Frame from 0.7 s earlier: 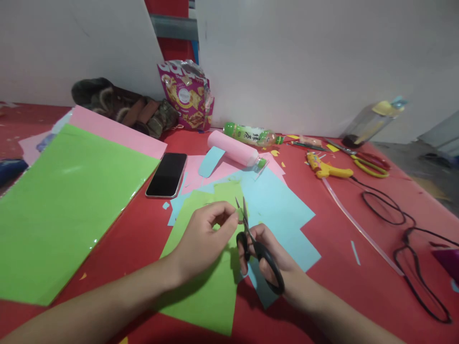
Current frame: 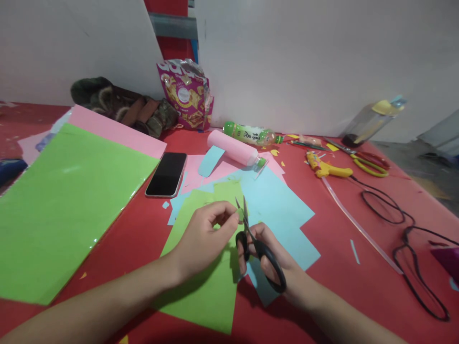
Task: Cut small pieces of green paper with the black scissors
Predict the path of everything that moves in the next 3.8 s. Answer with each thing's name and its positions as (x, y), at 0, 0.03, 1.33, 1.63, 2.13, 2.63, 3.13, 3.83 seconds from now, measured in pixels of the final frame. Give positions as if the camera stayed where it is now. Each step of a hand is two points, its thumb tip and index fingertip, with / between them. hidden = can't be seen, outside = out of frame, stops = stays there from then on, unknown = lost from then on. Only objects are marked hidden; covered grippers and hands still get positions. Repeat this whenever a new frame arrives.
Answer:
small green paper piece: (240, 215) (240, 215) (239, 214) (238, 215) (233, 216) (229, 217) (232, 222) (243, 260)
left hand: (237, 214)/(234, 229) (237, 214)/(234, 229) (235, 215)/(231, 227) (234, 214)/(227, 227) (228, 217)/(223, 229) (225, 218)/(215, 227) (226, 224)/(219, 234) (232, 261)/(228, 271)
right hand: (264, 258)/(254, 245) (264, 259)/(254, 245) (262, 261)/(256, 247) (259, 262)/(255, 249) (257, 268)/(253, 251) (253, 267)/(252, 253) (261, 261)/(261, 238) (240, 267)/(260, 238)

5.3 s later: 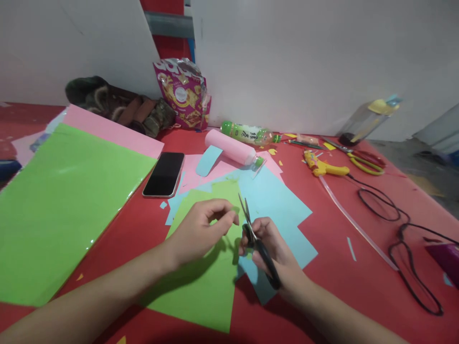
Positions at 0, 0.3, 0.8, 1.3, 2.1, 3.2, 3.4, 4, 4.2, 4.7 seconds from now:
black-handled scissors: (253, 237) (253, 240) (251, 241) (250, 241) (272, 230) (260, 231) (252, 233) (250, 237) stops
small green paper piece: (238, 216) (238, 216) (240, 220) (240, 221) (248, 237) (243, 236) (237, 214) stops
left hand: (233, 213)/(233, 228) (234, 213)/(234, 228) (237, 220)/(233, 238) (237, 221)/(234, 239) (243, 241)/(239, 257) (239, 233)/(238, 240) (235, 216)/(232, 223) stops
right hand: (255, 251)/(257, 235) (258, 255)/(249, 233) (252, 253)/(246, 233) (256, 255)/(247, 234) (249, 237)/(266, 222) (245, 242)/(258, 223) (246, 245)/(250, 226) (256, 255)/(248, 235) stops

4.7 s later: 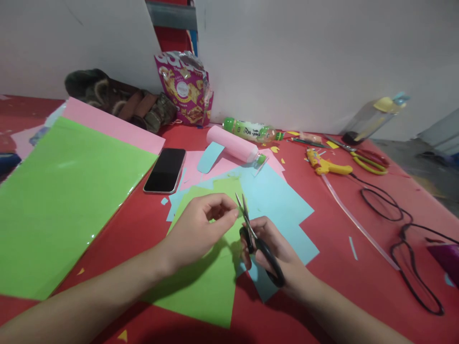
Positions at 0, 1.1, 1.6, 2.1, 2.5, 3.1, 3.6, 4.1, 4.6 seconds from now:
black-handled scissors: (252, 235) (250, 235) (249, 237) (246, 240) (244, 239) (258, 238) (254, 240) (272, 224) (272, 224)
small green paper piece: (240, 211) (238, 212) (236, 214) (232, 216) (231, 216) (241, 254) (242, 259) (251, 236) (251, 233)
left hand: (238, 212)/(235, 222) (237, 211)/(234, 221) (234, 214)/(230, 222) (227, 215)/(221, 223) (225, 215)/(219, 225) (226, 254)/(222, 260) (227, 256)/(226, 264) (246, 239)/(245, 249) (248, 236)/(244, 249)
right hand: (259, 253)/(251, 234) (255, 251)/(250, 234) (253, 255)/(248, 236) (249, 259)/(246, 239) (243, 253)/(244, 237) (239, 259)/(254, 230) (235, 262)/(252, 233) (251, 232)/(267, 216) (251, 232)/(268, 217)

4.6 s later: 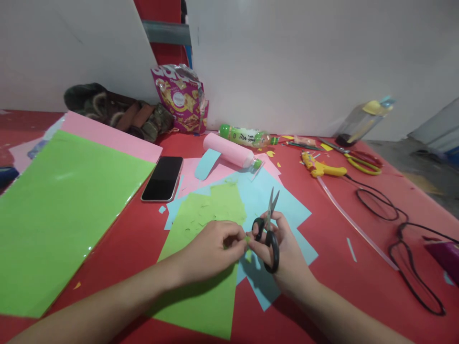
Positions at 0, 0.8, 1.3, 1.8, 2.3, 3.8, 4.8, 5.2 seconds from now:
black-handled scissors: (268, 228) (248, 245) (249, 243) (250, 243) (249, 243) (245, 248) (258, 242) (255, 245)
small green paper piece: (248, 238) (236, 218) (237, 220) (240, 222) (240, 222) (231, 224) (239, 260) (239, 261)
left hand: (245, 242)/(241, 255) (232, 219)/(227, 232) (236, 223)/(231, 236) (239, 222)/(234, 239) (240, 221)/(235, 239) (227, 225)/(219, 237) (228, 263)/(222, 269) (231, 261)/(225, 272)
right hand: (248, 237)/(264, 222) (254, 264)/(242, 237) (257, 262)/(243, 237) (257, 260)/(242, 238) (255, 258)/(243, 238) (250, 268)/(240, 245) (239, 260)/(254, 232) (237, 264)/(251, 234)

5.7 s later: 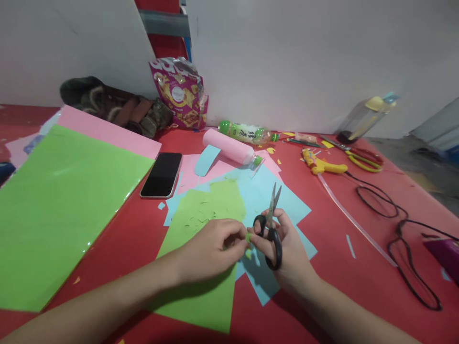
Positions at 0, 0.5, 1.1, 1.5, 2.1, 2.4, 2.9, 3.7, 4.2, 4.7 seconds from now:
black-handled scissors: (270, 226) (266, 225) (248, 241) stops
small green paper piece: (248, 239) (246, 236) (236, 213) (237, 215) (238, 217) stops
left hand: (245, 240)/(244, 252) (243, 237)/(240, 248) (233, 214)/(230, 226) (235, 218)/(231, 231) (234, 220)/(230, 234) (232, 220)/(230, 232) (236, 220)/(235, 237) (237, 220)/(234, 238) (235, 220)/(232, 235) (235, 219)/(229, 234)
right hand: (249, 234)/(265, 218) (248, 234)/(260, 217) (253, 262)/(242, 231) (255, 257)/(242, 232) (256, 256)/(242, 236) (255, 258)/(241, 239) (256, 258)/(243, 240) stops

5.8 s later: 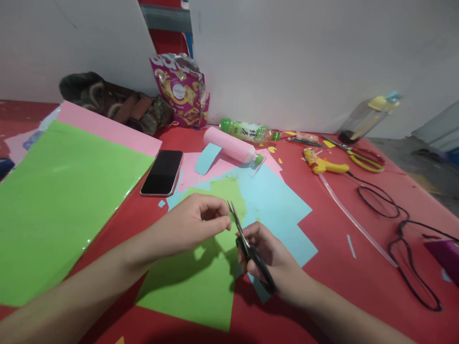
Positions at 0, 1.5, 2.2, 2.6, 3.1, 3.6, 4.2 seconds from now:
black-handled scissors: (246, 245) (270, 227) (254, 235) (251, 238) stops
small green paper piece: (232, 221) (248, 240) (238, 213) (237, 213) (238, 216) stops
left hand: (229, 221)/(223, 231) (244, 244)/(243, 255) (236, 214)/(234, 229) (234, 213)/(231, 229) (235, 217)/(236, 231) stops
right hand: (247, 267)/(243, 243) (250, 237)/(267, 221) (251, 246)/(250, 228) (251, 252)/(247, 233) (248, 251)/(248, 235) (249, 254)/(249, 238) (252, 254)/(249, 241)

